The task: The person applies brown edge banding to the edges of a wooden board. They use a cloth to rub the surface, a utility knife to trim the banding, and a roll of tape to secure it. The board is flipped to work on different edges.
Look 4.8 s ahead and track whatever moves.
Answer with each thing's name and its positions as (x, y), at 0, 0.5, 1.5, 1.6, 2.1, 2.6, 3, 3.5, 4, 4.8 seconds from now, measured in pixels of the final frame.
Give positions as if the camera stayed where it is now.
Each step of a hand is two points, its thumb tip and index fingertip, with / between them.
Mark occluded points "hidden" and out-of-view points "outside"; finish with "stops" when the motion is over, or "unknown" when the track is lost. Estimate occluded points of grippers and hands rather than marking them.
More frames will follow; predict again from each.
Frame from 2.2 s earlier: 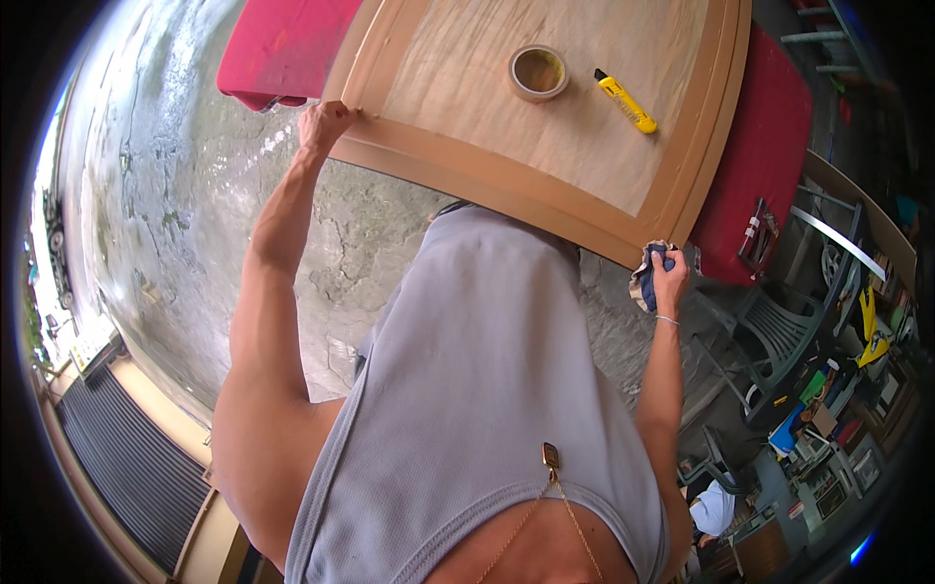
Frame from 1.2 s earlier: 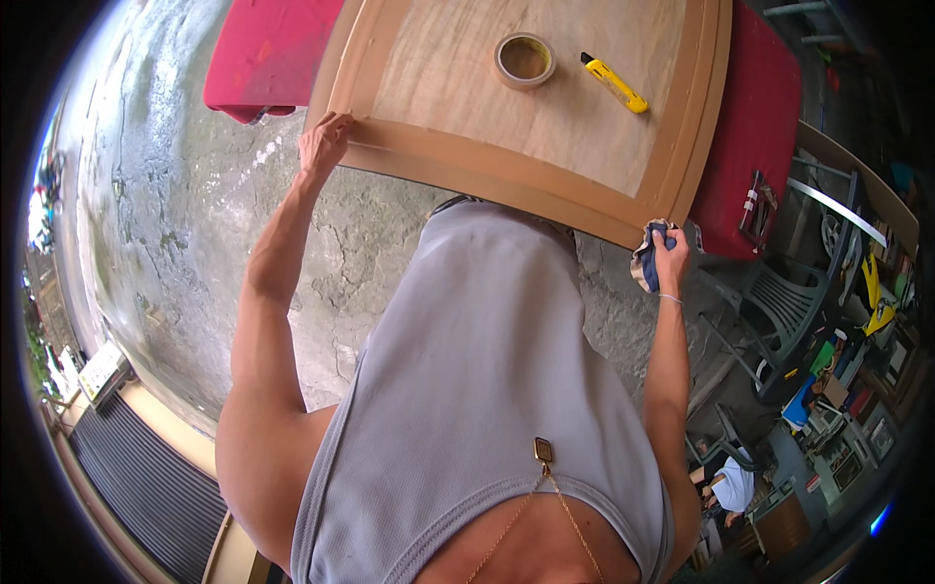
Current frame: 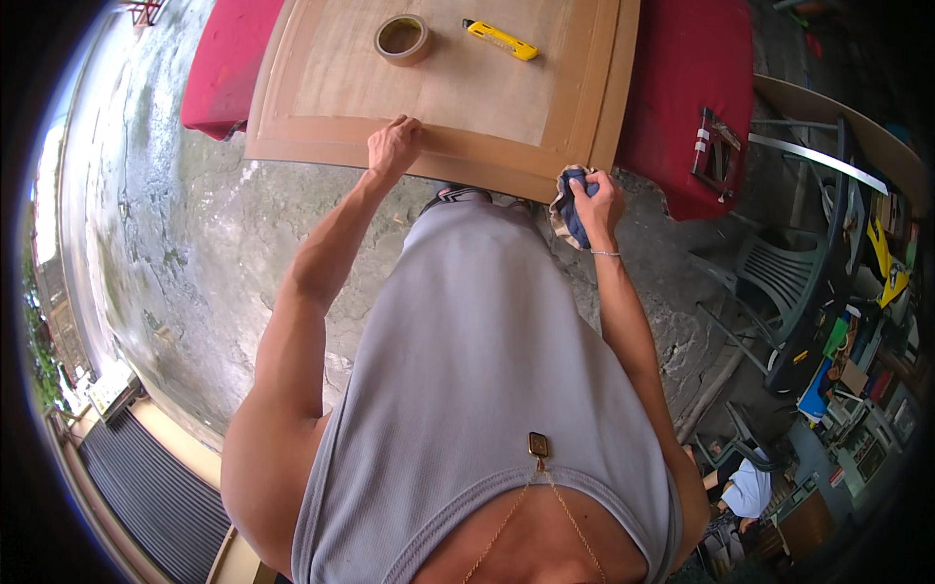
blue cloth with beige edge: (570, 206) (568, 200) (587, 176) (594, 181) (586, 181) (586, 181) (586, 178) (608, 167) (583, 184) (592, 180)
left hand: (418, 129)/(419, 130) (506, 146)/(506, 144) (526, 170)/(536, 154) (512, 167)/(519, 150) (506, 164)/(509, 148) (517, 186)/(528, 159) (536, 201)/(553, 162) (337, 141)/(306, 152) (328, 143)/(343, 155) (332, 142)/(343, 153)
right hand: (573, 181)/(588, 182) (567, 179)/(582, 178) (586, 169)/(584, 162) (577, 163)/(580, 162) (566, 157)/(579, 159) (578, 157)/(585, 156) (579, 163)/(582, 155) (566, 158)/(563, 152) (555, 154)/(561, 151) (564, 155)/(569, 153)

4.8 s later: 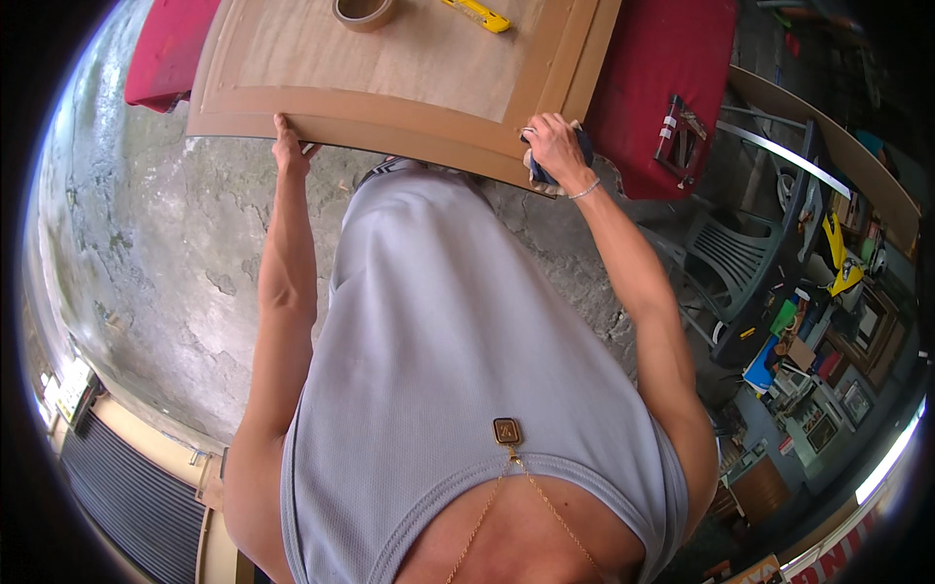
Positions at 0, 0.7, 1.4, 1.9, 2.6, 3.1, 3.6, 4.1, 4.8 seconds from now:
blue cloth with beige edge: (552, 158) (558, 162) (496, 122) (477, 117) (466, 110) (446, 100) (425, 97) (374, 85) (375, 88)
left hand: (280, 112)/(290, 122) (280, 111)/(298, 123) (289, 111)/(313, 122) (290, 110)/(316, 120) (291, 111)/(316, 121) (294, 111)/(318, 123) (295, 111)/(320, 123) (301, 110)/(323, 126) (304, 109)/(329, 128)
right hand: (525, 131)/(531, 129) (541, 139)/(542, 133) (462, 111)/(460, 106) (438, 102)/(441, 96) (455, 104)/(450, 87) (422, 99)/(420, 94) (406, 92)/(403, 89) (359, 84)/(356, 80) (359, 83)/(358, 76)

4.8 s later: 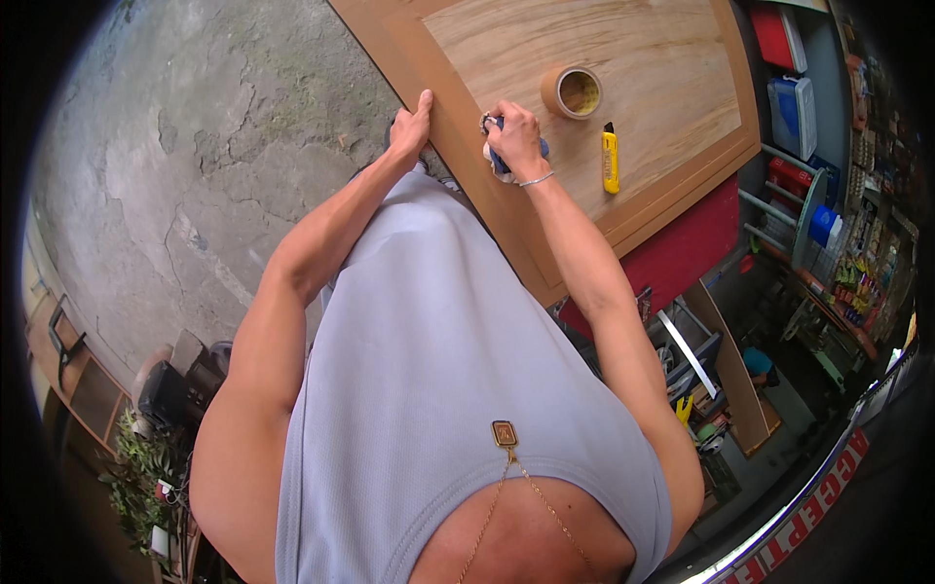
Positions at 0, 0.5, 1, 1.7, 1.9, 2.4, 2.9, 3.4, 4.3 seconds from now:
blue cloth with beige edge: (507, 147) (506, 140) (482, 93) (450, 40) (446, 36) (482, 83) (607, 235) (600, 234) (624, 220)
left hand: (428, 90)/(417, 115) (430, 90)/(421, 113) (433, 92)/(426, 113) (439, 99)/(432, 123) (438, 100)/(431, 121) (420, 102)/(394, 85) (445, 74)/(436, 64) (441, 72)/(431, 60) (555, 116)/(542, 90)
right hand: (490, 121)/(495, 115) (487, 110)/(492, 106) (460, 71)/(460, 66) (425, 20)/(428, 14) (420, 13)/(423, 7) (468, 53)/(476, 51) (573, 193)/(587, 193) (482, 121)/(487, 122) (611, 224)/(628, 222)

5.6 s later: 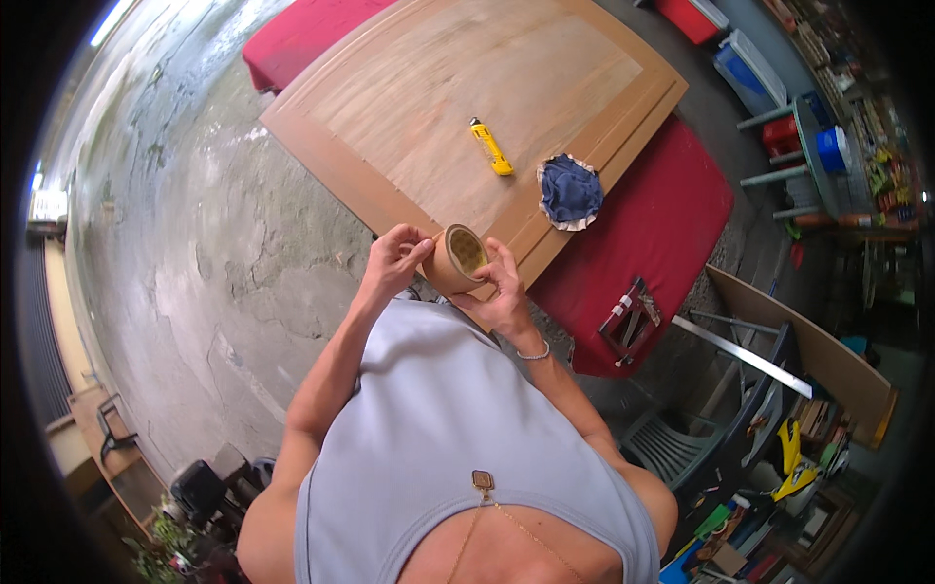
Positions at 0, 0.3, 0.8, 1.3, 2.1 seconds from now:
roll of brown tape: (456, 258) (438, 259) (390, 224) (321, 118) (317, 104)
left hand: (429, 241)/(428, 241) (420, 229)/(416, 225) (374, 198)/(368, 199) (317, 116)/(314, 116) (320, 108)/(317, 107)
right hand: (455, 298)/(472, 274) (446, 291)/(456, 271) (412, 256)/(435, 250) (326, 137)/(338, 140) (321, 111)/(329, 114)

